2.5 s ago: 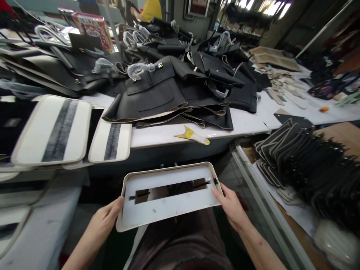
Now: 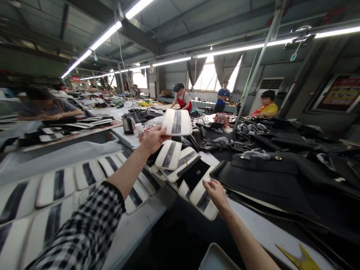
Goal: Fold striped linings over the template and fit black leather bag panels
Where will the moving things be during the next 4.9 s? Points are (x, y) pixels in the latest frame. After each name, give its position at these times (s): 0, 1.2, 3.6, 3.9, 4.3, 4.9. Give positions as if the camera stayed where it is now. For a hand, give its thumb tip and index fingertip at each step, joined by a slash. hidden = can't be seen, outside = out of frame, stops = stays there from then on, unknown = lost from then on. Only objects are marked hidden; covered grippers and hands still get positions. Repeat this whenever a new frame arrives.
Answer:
white slotted template with beige rim: (218, 259) outside hidden outside (241, 269) outside
cream bag panel with dark stripe: (177, 122) (334, 268) outside outside outside outside
left hand: (168, 130)/(170, 126) (204, 260)/outside unknown
right hand: (203, 181)/(203, 186) outside outside outside outside outside

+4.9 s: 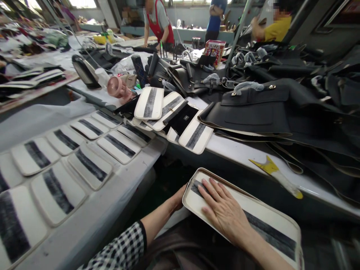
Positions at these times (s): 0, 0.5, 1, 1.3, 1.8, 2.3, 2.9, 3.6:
white slotted template with beige rim: (233, 187) (244, 193) (248, 194) (250, 194) (252, 196) (252, 196) (238, 220) (242, 221)
cream bag panel with dark stripe: (242, 218) (247, 222) (249, 222) (249, 219) (250, 222) (252, 224) (248, 218) (245, 220)
left hand: (197, 181)/(203, 186) (192, 187)/(190, 187) (191, 184)/(190, 191) (192, 185)/(190, 192) (198, 183)/(189, 184) (199, 185)/(189, 184) (201, 183)/(189, 183) (220, 210)/(235, 218)
right hand: (203, 205)/(200, 184) (203, 203)/(203, 181) (204, 201)/(205, 180) (204, 199)/(206, 179) (205, 201)/(207, 180) (205, 201)/(207, 181) (206, 203)/(209, 179) (261, 190)/(246, 181)

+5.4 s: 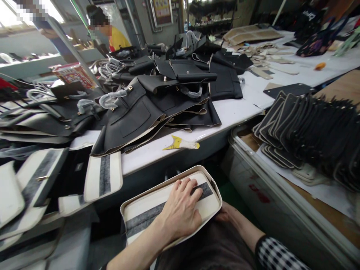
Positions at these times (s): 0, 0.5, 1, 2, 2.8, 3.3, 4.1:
white slotted template with beige rim: (172, 210) (172, 207) (172, 208) (166, 212) (163, 212) (162, 213) (166, 212)
cream bag panel with dark stripe: (169, 210) (169, 207) (169, 208) (163, 212) (162, 211) (161, 211) (164, 211)
left hand: (198, 211)/(203, 195) (196, 210)/(203, 194) (197, 211)/(203, 195) (199, 211)/(199, 199) (200, 203)/(205, 192) stops

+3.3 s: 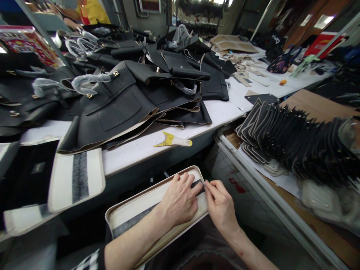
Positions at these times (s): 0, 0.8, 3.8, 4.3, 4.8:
white slotted template with beige rim: (159, 214) (162, 212) (172, 194) (171, 195) (170, 204)
cream bag panel with dark stripe: (157, 212) (160, 211) (172, 195) (171, 195) (169, 204)
left hand: (197, 198)/(201, 189) (197, 200)/(202, 185) (171, 186)/(183, 171) (173, 187)/(184, 172) (177, 188)/(184, 174)
right hand: (208, 188)/(203, 184) (202, 184)/(208, 185) unknown

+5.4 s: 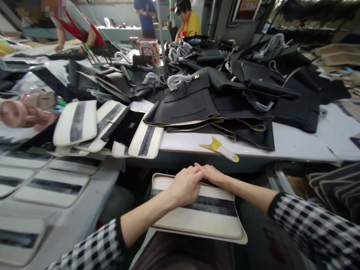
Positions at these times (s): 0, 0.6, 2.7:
white slotted template with beige rim: (197, 236) (191, 237) (172, 233)
cream bag panel with dark stripe: (197, 205) (192, 208) (187, 205)
left hand: (196, 185)/(204, 182) (178, 180)/(178, 178) (161, 170)/(163, 180)
right hand: (194, 166)/(195, 178) (187, 169)/(193, 179) (157, 176)/(163, 186)

